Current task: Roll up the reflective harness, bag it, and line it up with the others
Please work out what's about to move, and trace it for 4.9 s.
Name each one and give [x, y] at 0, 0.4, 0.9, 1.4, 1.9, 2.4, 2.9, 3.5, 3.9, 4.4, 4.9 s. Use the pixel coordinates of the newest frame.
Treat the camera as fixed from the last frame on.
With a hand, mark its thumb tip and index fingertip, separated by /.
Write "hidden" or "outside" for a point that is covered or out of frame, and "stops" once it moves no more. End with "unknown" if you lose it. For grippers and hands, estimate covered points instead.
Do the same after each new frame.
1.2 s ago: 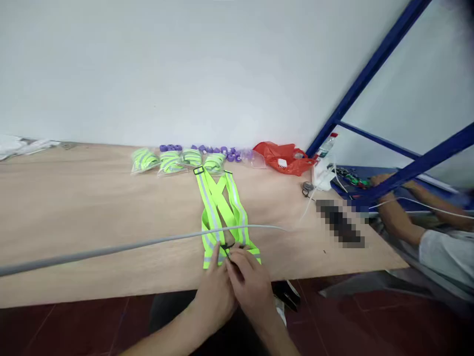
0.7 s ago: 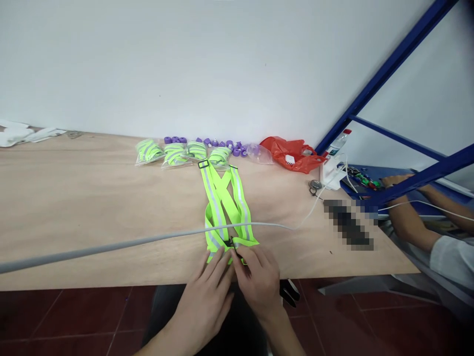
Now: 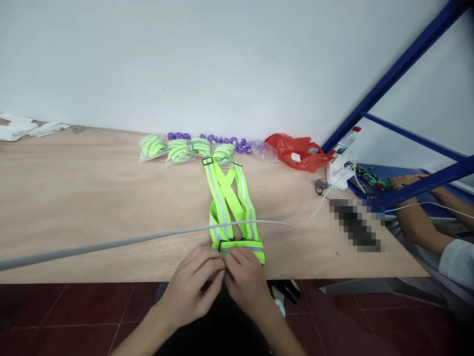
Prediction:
left hand: [218, 271]/[227, 273] [219, 262]/[232, 255] [224, 261]/[231, 255] [222, 262]/[231, 255] [246, 266]/[250, 253] [261, 280]/[261, 239] [263, 280]/[260, 240] [261, 278]/[259, 239] [263, 278]/[263, 245] [264, 279]/[265, 245] [264, 282]/[266, 248]
right hand: [225, 259]/[224, 272] [228, 265]/[222, 271] [253, 263]/[242, 254] [257, 266]/[244, 257] [257, 266]/[242, 257] [260, 254]/[253, 261] [233, 179]/[221, 177] [232, 182]/[227, 179] [236, 180]/[235, 179] [231, 176]/[226, 174] [224, 200]/[217, 200]

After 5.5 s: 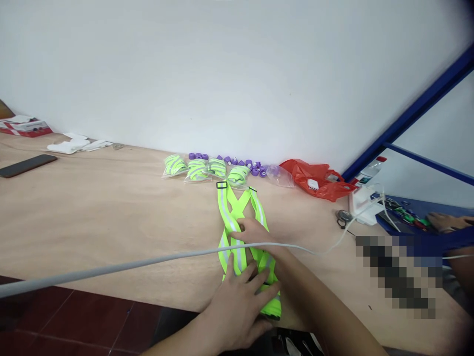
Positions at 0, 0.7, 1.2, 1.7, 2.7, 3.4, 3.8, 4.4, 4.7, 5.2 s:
left hand: [278, 329]/[281, 285] [277, 329]/[281, 286] [277, 328]/[281, 286] [277, 328]/[284, 285] [271, 302]/[281, 285] [263, 290]/[266, 278] [263, 292]/[267, 281] [257, 292]/[251, 245] [258, 294]/[248, 245] [254, 279]/[249, 249]
right hand: [231, 234]/[238, 235] [233, 224]/[243, 228] [233, 232]/[244, 243] [222, 206]/[234, 216] [256, 232]/[256, 214] [247, 240]/[246, 218] [241, 237]/[232, 231] [239, 228]/[237, 216] [242, 227]/[238, 217] [238, 226]/[231, 221]

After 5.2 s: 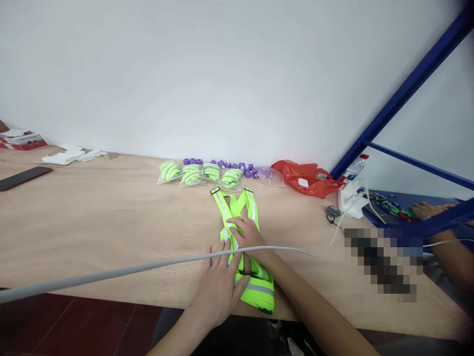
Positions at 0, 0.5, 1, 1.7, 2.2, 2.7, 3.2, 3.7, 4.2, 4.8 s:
neon yellow reflective harness: [244, 250] [242, 250] [242, 247] [242, 257] [242, 255] [242, 247] [240, 244] [242, 244] [246, 253] [248, 263]
left hand: [248, 275]/[243, 247] [246, 274]/[241, 250] [235, 273]/[244, 257] [231, 313]/[247, 283] [244, 297]/[248, 284] [233, 281]/[238, 260] [231, 258]/[231, 260] [230, 262]/[243, 247] [238, 268]/[241, 241] [239, 304]/[245, 257]
right hand: [232, 226]/[225, 222] [259, 264]/[257, 237] [264, 295]/[247, 279] [257, 320]/[250, 293] [260, 294]/[256, 278] [260, 265]/[256, 261] [256, 257]/[251, 247] [253, 297]/[247, 257] [253, 321]/[245, 272] [255, 312]/[245, 283]

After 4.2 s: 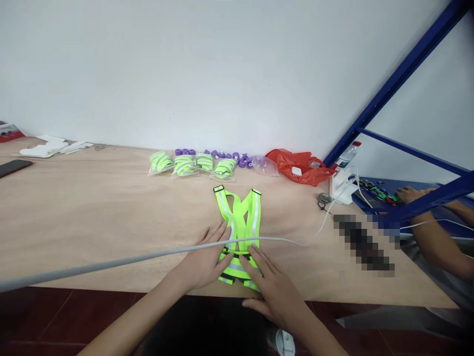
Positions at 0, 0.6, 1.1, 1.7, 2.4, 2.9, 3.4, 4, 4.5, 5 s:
neon yellow reflective harness: [239, 240] [240, 249] [241, 248] [243, 232] stops
left hand: [231, 254]/[234, 229] [232, 288]/[237, 244] [234, 292]/[233, 260] [233, 244]/[231, 240] [246, 263]/[253, 240] [246, 265]/[255, 244] [245, 266]/[256, 245] stops
right hand: [245, 302]/[238, 258] [247, 293]/[238, 268] [252, 286]/[244, 268] [251, 244]/[249, 236] [254, 235]/[249, 222] [246, 213]/[242, 201] [248, 198]/[245, 197] [244, 196]/[242, 195] [220, 199]/[217, 193] [220, 199]/[216, 198]

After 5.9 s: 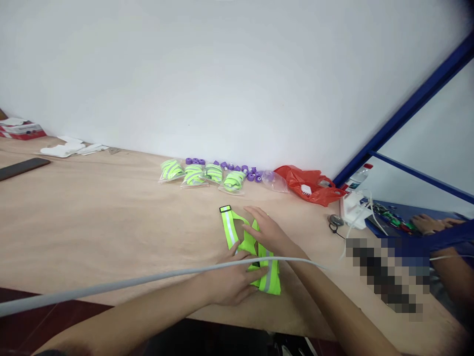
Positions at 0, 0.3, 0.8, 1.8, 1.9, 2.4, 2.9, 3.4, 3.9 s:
neon yellow reflective harness: [253, 253] [252, 252] [255, 255] [253, 247] [253, 246] [253, 247] [254, 246] [254, 243] [257, 230]
left hand: [259, 291]/[271, 270] [257, 290]/[269, 273] [250, 290]/[271, 276] [244, 236]/[239, 237] [242, 235]/[240, 234] [250, 243]/[251, 239] [253, 258]/[251, 242] [252, 253]/[248, 242] [252, 217]/[244, 224]
right hand: [244, 224]/[240, 209] [269, 288]/[262, 259] [263, 290]/[256, 260] [259, 241]/[262, 248] [259, 240]/[263, 241] [259, 240]/[258, 240] [258, 264]/[254, 242] [259, 251]/[255, 242] [261, 222]/[265, 233]

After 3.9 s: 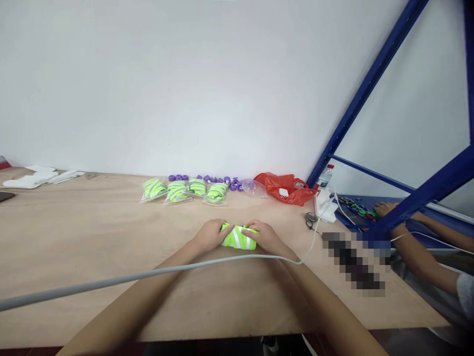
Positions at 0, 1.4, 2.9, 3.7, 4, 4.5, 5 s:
neon yellow reflective harness: [239, 236] [239, 234] [273, 248] [277, 245] [275, 247] [258, 261] [256, 255]
empty clear plastic bag: [254, 188] [254, 188] [258, 188] [257, 190] [249, 216] [242, 225] [238, 222]
left hand: [233, 224]/[228, 233] [236, 223]/[230, 223] [250, 201]/[252, 200] [243, 196]/[247, 187] [234, 215]/[237, 200] [222, 225]/[227, 211] [218, 223]/[223, 212]
right hand: [242, 228]/[247, 239] [243, 235]/[242, 226] [276, 256]/[266, 238] [277, 251]/[271, 233] [276, 253]/[270, 233] [257, 264]/[247, 248] [256, 257]/[247, 240]

